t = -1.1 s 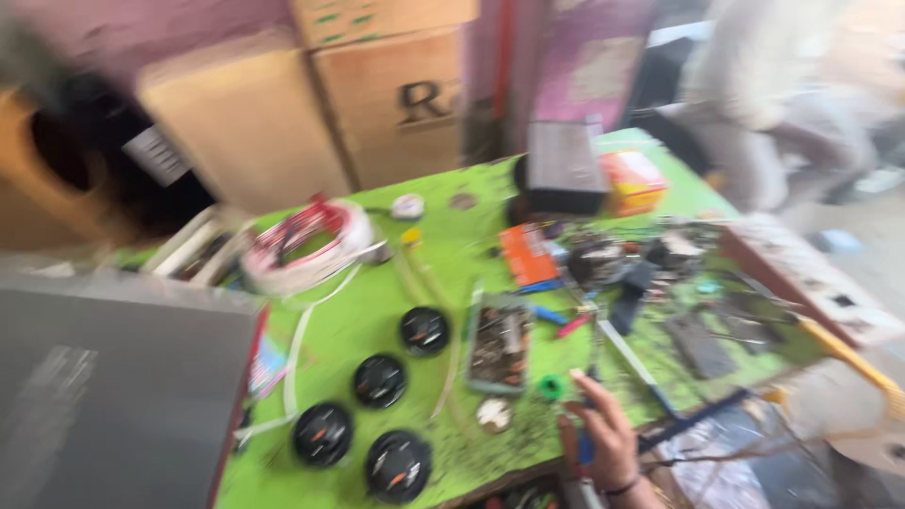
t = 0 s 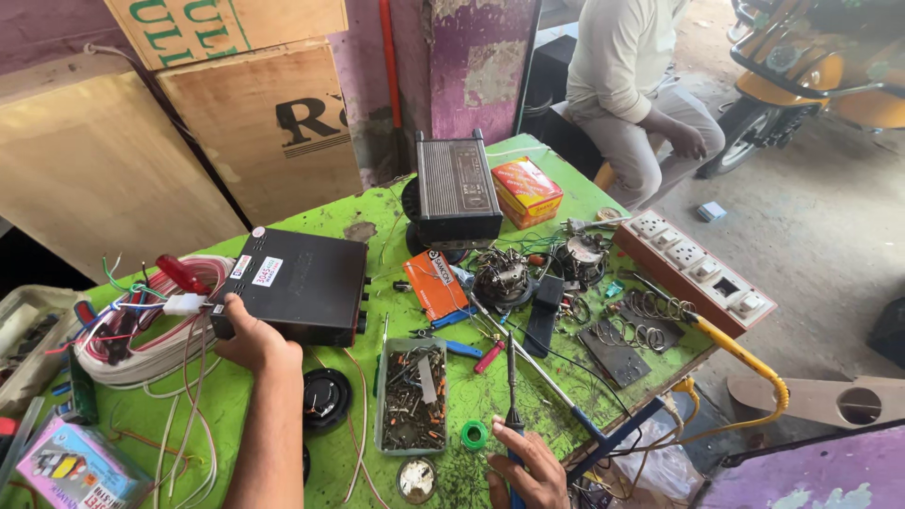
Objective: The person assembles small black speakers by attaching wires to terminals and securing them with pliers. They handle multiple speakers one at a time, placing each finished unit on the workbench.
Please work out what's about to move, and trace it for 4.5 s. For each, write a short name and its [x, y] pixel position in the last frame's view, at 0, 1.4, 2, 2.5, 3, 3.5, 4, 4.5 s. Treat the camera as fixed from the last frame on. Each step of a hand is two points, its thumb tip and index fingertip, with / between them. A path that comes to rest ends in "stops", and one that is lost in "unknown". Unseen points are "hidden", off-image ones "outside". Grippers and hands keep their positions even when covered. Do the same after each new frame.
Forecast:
black metal amplifier box with stickers: [294, 284] [323, 290] stops
blue-handled soldering iron: [515, 436] [599, 460] [521, 444] [601, 450] [613, 475] [631, 460] outside outside
left hand: [222, 286]/[221, 313] outside outside outside outside outside outside outside
right hand: [494, 469]/[494, 461] [592, 445]/[583, 434] [511, 437]/[506, 429] [623, 416]/[600, 435] [652, 437]/[614, 440] [665, 441]/[642, 436] outside outside/[715, 507]

